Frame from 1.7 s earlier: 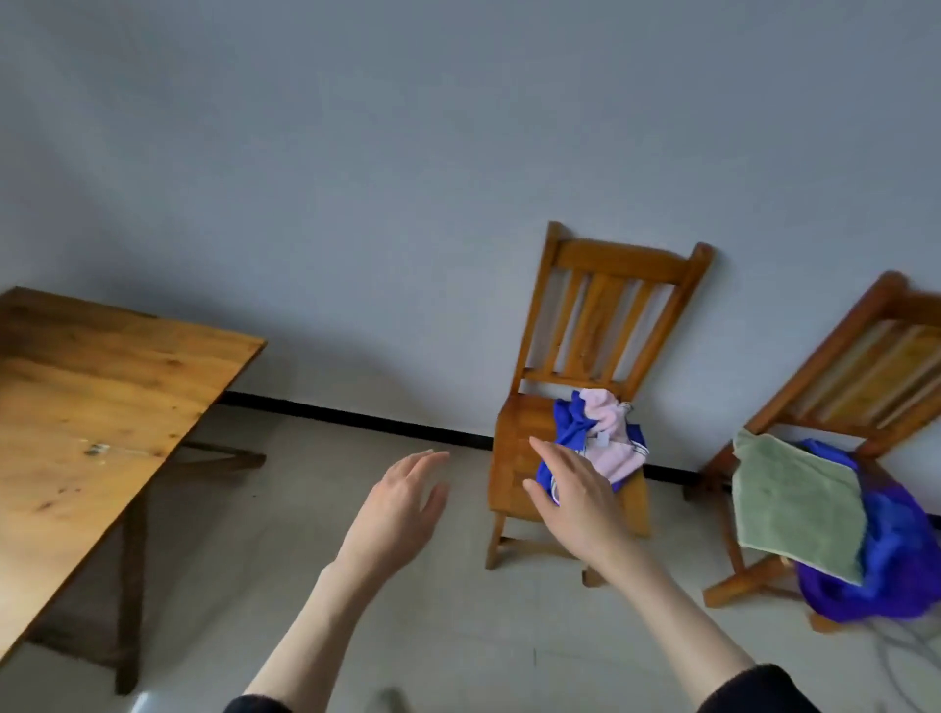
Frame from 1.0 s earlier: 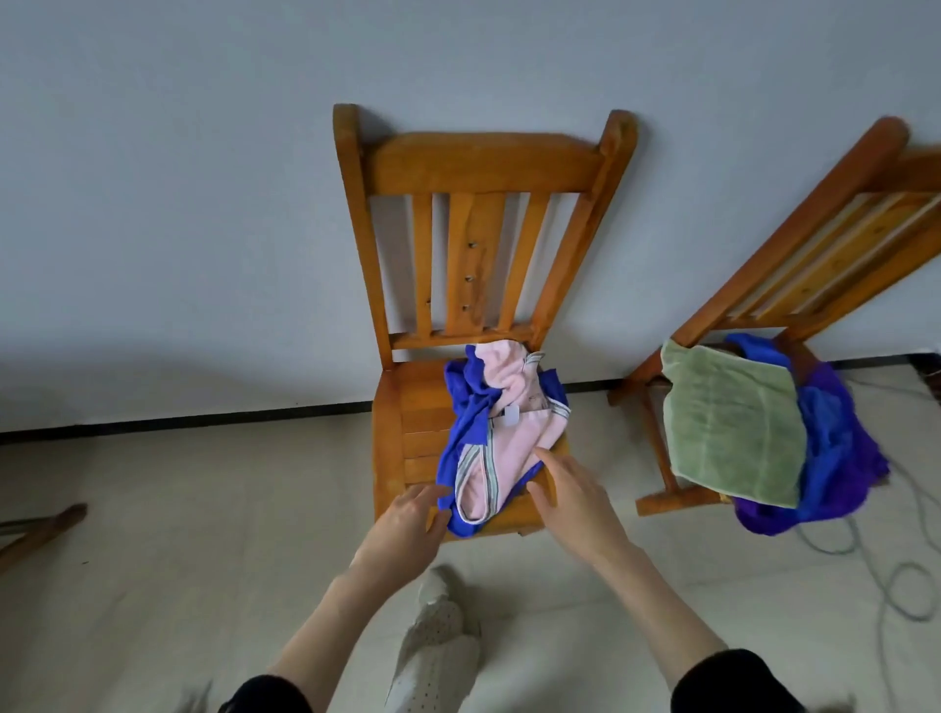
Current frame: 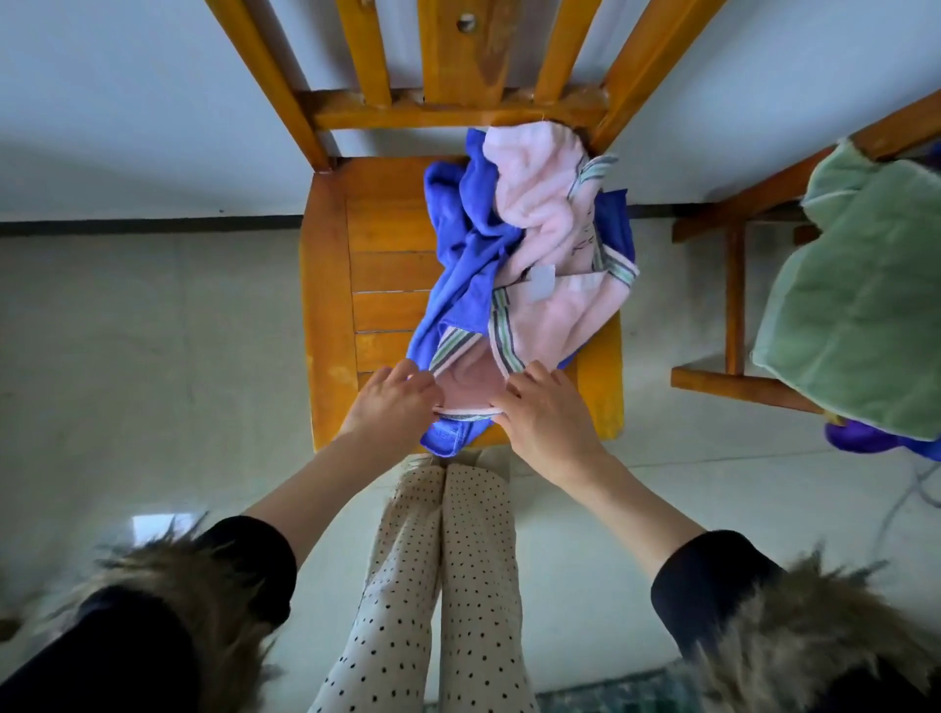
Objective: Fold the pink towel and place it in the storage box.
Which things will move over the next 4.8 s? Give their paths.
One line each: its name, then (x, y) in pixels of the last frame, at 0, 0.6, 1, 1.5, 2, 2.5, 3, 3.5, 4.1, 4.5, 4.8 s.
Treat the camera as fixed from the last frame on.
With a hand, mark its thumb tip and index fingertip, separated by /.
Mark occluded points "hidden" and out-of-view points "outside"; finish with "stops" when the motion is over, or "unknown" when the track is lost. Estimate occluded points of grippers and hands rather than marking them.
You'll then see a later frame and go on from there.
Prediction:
pink towel with striped edges: (537, 279) (860, 253) hidden hidden hidden hidden hidden hidden outside outside outside
right hand: (508, 419)/(508, 407) outside unknown

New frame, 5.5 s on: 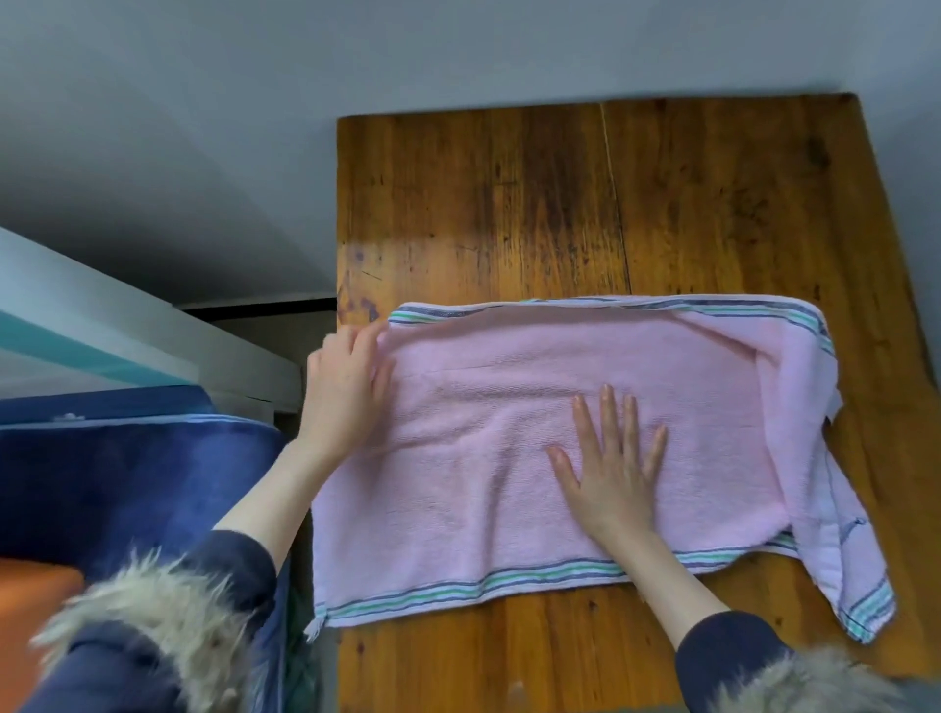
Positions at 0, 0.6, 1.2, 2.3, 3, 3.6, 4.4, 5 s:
pink towel with striped edges: (544, 448) (541, 454) (537, 450) (598, 460) (654, 445) (746, 504) (802, 508) outside
left hand: (382, 361)/(381, 329) (395, 328)/(376, 325) (353, 288)/(321, 299) (585, 460)/(593, 408) (859, 488)/(883, 477) (917, 496)/(923, 479) (930, 333)/(925, 326) outside
right hand: (554, 446)/(585, 393) (557, 446)/(583, 397) (556, 446)/(585, 397) (734, 499)/(774, 469) (860, 538)/(871, 512) outside outside outside

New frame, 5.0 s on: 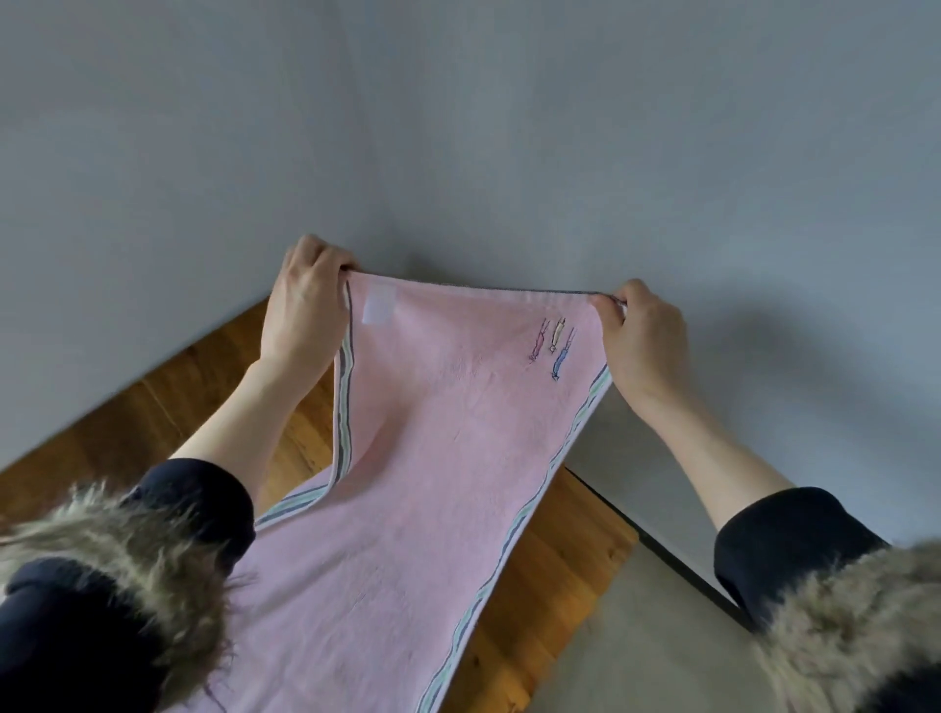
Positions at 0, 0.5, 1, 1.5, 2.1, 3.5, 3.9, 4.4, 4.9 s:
pink towel with striped edges: (390, 544) (383, 556) (388, 567) (264, 711) outside (241, 685) outside outside outside
left hand: (333, 265)/(347, 264) (338, 256)/(350, 253) (347, 301)/(350, 299) (175, 425)/(183, 420) outside outside outside outside outside
right hand: (600, 289)/(614, 309) (568, 362)/(587, 384) (584, 378)/(588, 396) (469, 535)/(465, 527) outside outside outside outside outside

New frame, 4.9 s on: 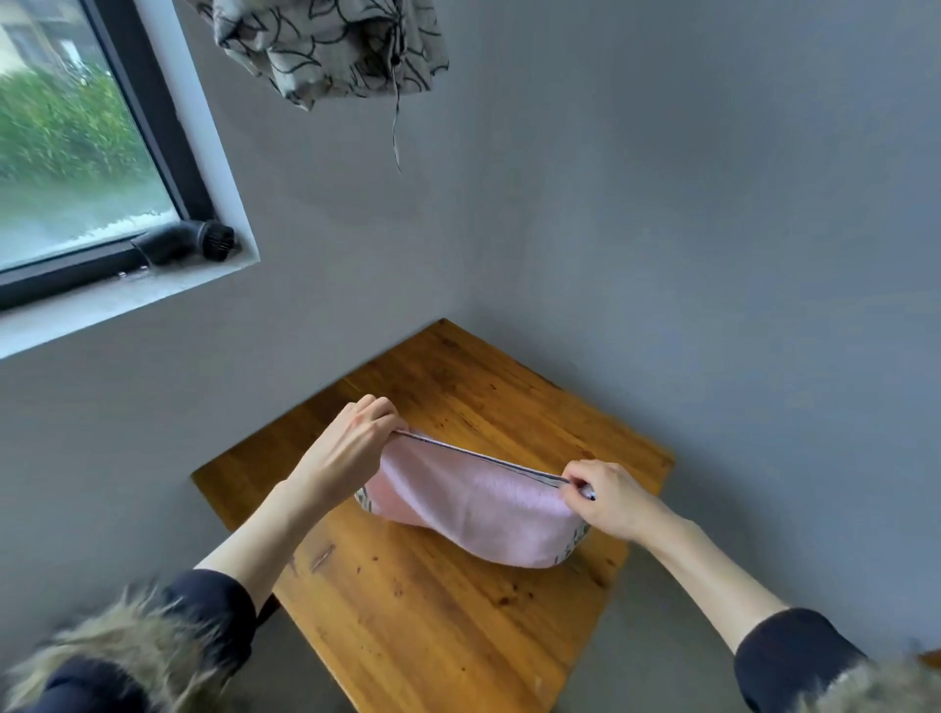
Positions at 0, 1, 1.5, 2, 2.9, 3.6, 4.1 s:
pink towel with striped edges: (473, 500) (430, 495) (418, 500) (439, 516) (433, 492) (442, 440) (444, 407)
left hand: (374, 432)/(401, 431) (353, 392)/(362, 393) (329, 392)/(324, 393) (306, 439)/(326, 434) (280, 420)/(299, 406) (289, 356)/(309, 347) (308, 405)/(324, 394)
right hand: (563, 486)/(573, 502) (553, 448)/(554, 456) (555, 423)/(558, 429) (561, 437)/(565, 442) (566, 429)/(571, 419) (558, 362)/(553, 348) (559, 392)/(559, 384)

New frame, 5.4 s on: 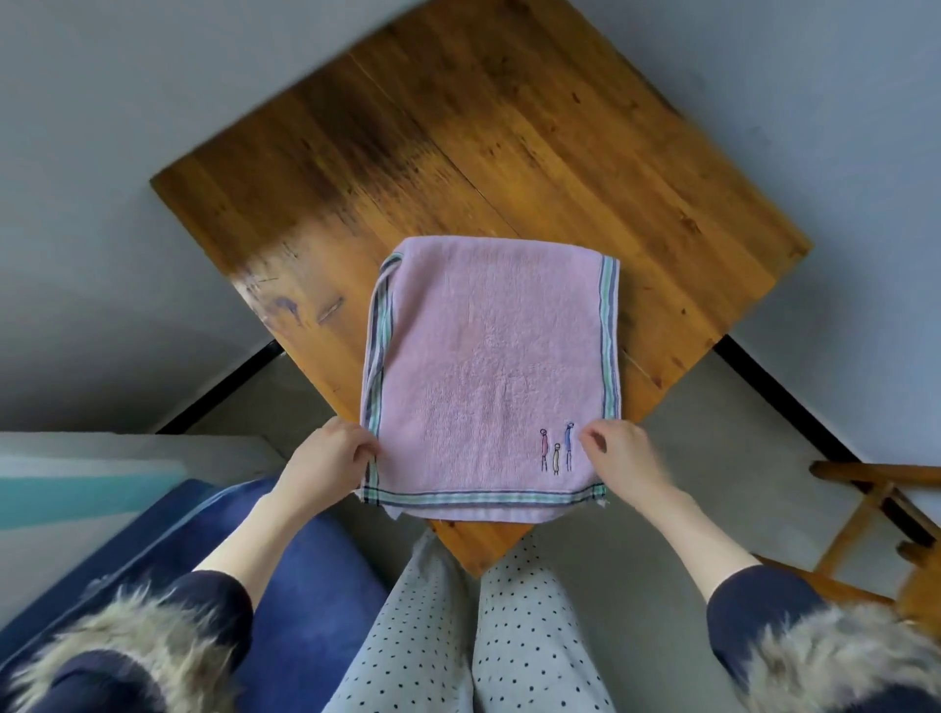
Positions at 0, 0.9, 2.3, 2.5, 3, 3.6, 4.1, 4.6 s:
pink towel with striped edges: (491, 375) (490, 377) (491, 372) (490, 370) (492, 370) (498, 357) (531, 286) (539, 254)
left hand: (355, 443)/(377, 448) (370, 257)/(371, 259) (367, 404)/(357, 414) (369, 438)/(354, 457) (370, 472)/(364, 486) (341, 418)/(345, 429) (285, 196)/(316, 185) (274, 124)/(286, 115)
right hand: (588, 435)/(591, 459) (522, 343)/(530, 299) (608, 447)/(618, 433) (602, 458)/(601, 467) (597, 482)/(588, 473) (640, 456)/(639, 447) (759, 258)/(756, 236) (807, 184)/(786, 207)

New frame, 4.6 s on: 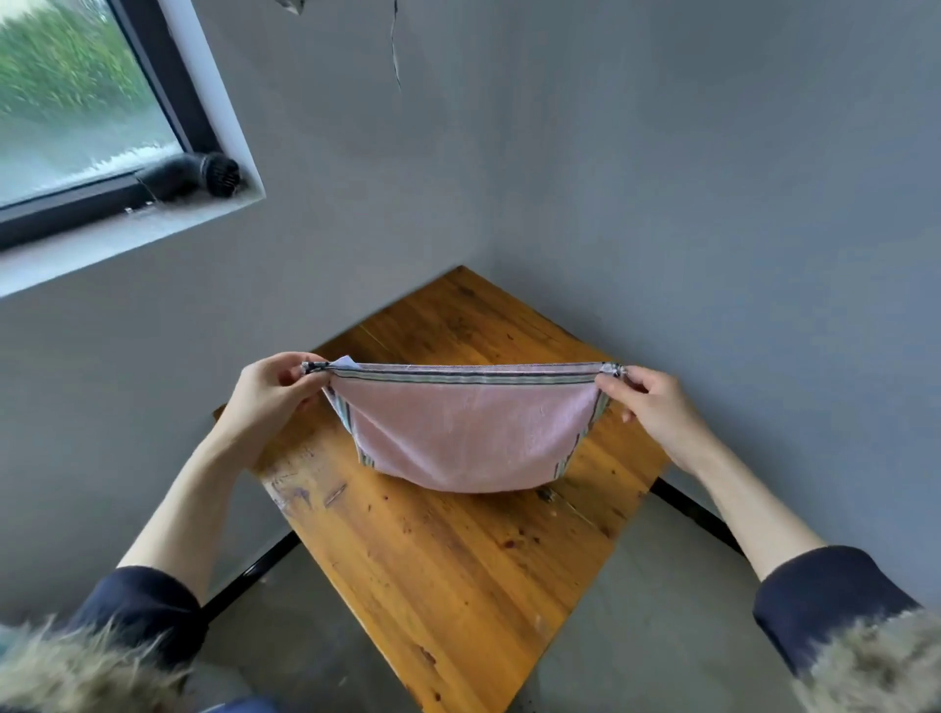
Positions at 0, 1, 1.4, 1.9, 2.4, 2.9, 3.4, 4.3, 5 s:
pink towel with striped edges: (465, 423) (463, 436) (475, 550) (475, 529) (471, 532) (470, 527) (470, 527) (471, 529) (446, 504)
left hand: (327, 373)/(335, 369) (344, 436)/(348, 427) (362, 574)/(364, 568) (371, 486)/(368, 488) (371, 483)/(366, 485) (421, 535)/(417, 505) (419, 540)/(414, 510) (369, 547)/(355, 556) (354, 506)/(358, 513)
right hand: (596, 377)/(591, 388) (593, 417)/(587, 411) (586, 522)/(582, 524) (561, 462)/(561, 470) (550, 460)/(550, 469) (512, 521)/(511, 495) (530, 523)/(535, 492) (467, 554)/(471, 519) (448, 517)/(455, 481)

